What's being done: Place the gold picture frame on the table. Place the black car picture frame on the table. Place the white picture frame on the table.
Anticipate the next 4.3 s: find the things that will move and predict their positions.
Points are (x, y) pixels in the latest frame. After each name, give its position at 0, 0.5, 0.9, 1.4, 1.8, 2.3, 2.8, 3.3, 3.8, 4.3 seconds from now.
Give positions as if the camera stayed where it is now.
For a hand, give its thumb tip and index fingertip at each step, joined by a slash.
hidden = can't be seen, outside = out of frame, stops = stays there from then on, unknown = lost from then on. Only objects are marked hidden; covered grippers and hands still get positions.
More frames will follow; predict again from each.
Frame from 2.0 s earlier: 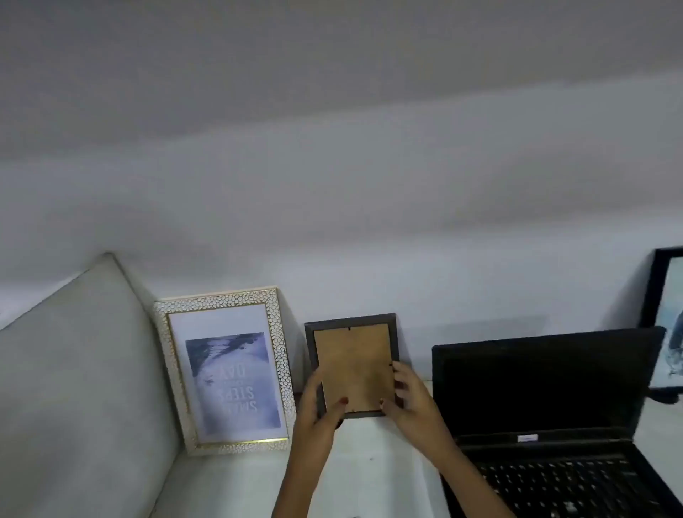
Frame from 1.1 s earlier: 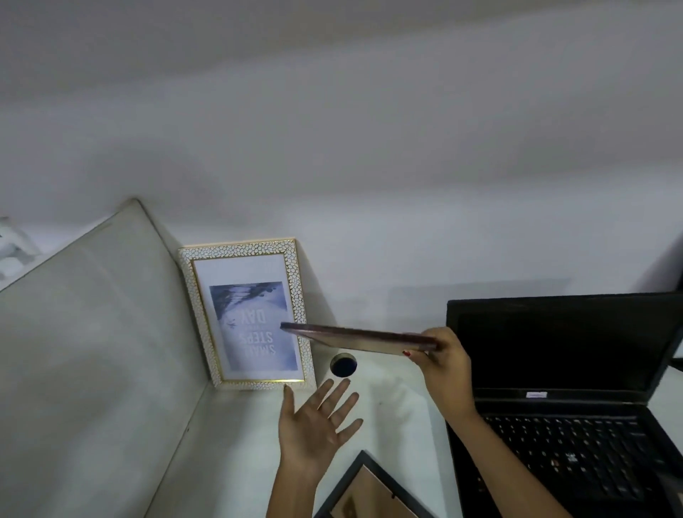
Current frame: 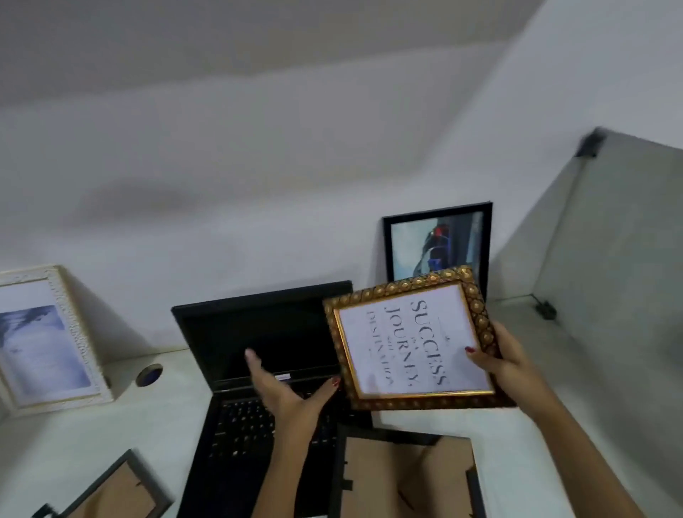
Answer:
gold ornate frame with 'Success is a journey' print: (414, 344) (434, 320) (426, 323) (405, 306) (407, 292) (407, 289) (406, 275) stops
black frame with car picture: (438, 251) (438, 251) (432, 264) (537, 299) (513, 311) (495, 312) (470, 304) (328, 333) outside (7, 392)
left hand: (340, 379)/(259, 343) (402, 325)/(400, 310) (398, 332)/(395, 315) (383, 311)/(378, 303) (384, 289)/(380, 284) (389, 294)/(369, 294) (420, 322)/(414, 312) (241, 339)/(244, 322) (32, 354)/(42, 338) outside
right hand: (458, 341)/(467, 317) (492, 248)/(498, 245) (474, 273)/(480, 268) (578, 318)/(576, 300) (557, 319)/(552, 307) (541, 323)/(537, 313) (547, 311)/(549, 299) (394, 343)/(402, 329) (49, 377)/(75, 314) (72, 372)/(65, 353)

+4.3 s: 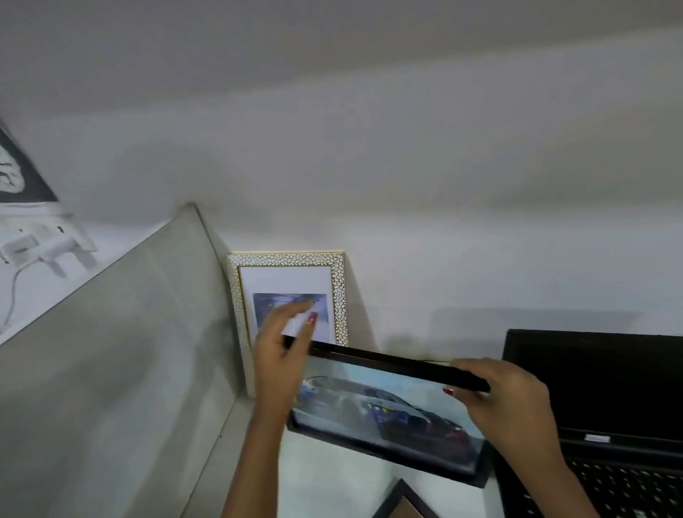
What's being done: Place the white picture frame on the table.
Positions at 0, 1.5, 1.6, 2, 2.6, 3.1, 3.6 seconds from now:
black frame with car picture: (386, 411) (358, 332) (347, 336) (332, 333) (340, 321) stops
white patterned frame with 'Small steps' print: (290, 320) hidden hidden hidden (276, 372) (365, 381) (657, 439)
right hand: (449, 400)/(447, 375) (403, 307)/(402, 298) (388, 310)/(390, 297) (380, 303)/(384, 295) (396, 347)/(401, 331) (445, 514)/(444, 447) outside

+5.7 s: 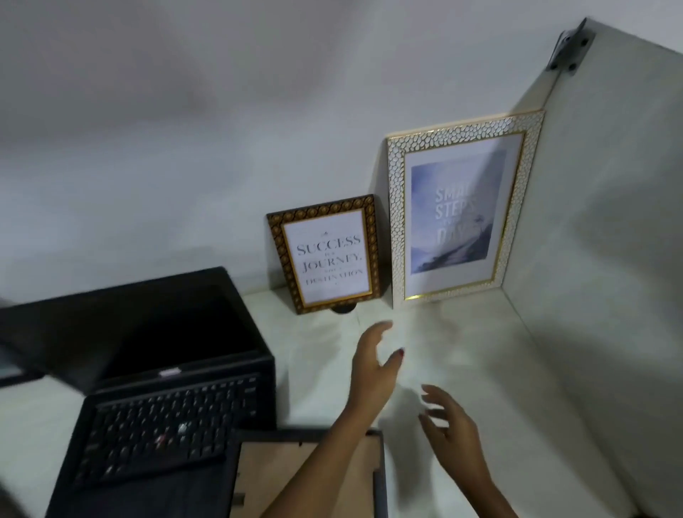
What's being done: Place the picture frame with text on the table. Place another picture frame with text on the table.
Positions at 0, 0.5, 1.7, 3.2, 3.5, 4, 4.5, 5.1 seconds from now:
brown frame with 'Stay focused' print: (307, 481) outside outside outside outside outside outside outside
left hand: (402, 351)/(396, 322) outside outside outside outside outside outside outside
right hand: (420, 419)/(421, 389) (364, 497)/(364, 491) outside outside outside outside outside outside

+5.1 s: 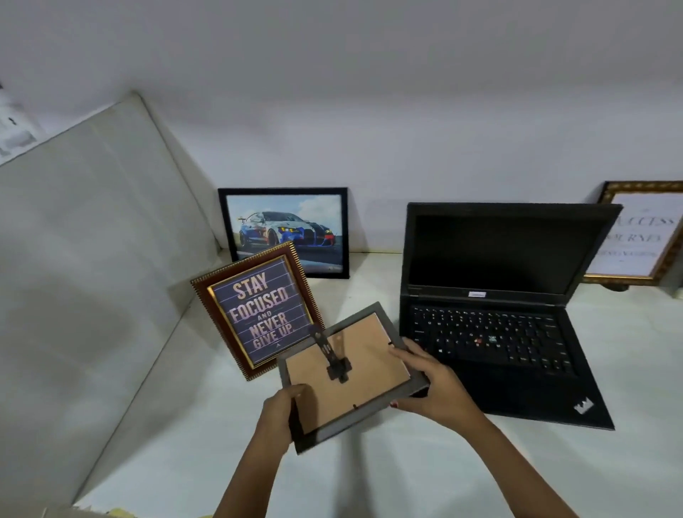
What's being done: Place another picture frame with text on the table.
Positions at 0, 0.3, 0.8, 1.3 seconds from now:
dark ornate frame with 'Great things' print: (350, 374) (469, 338) outside outside
left hand: (314, 384)/(311, 389) (412, 324)/(409, 328) outside outside
right hand: (396, 406)/(393, 345) (546, 371)/(546, 347) outside outside

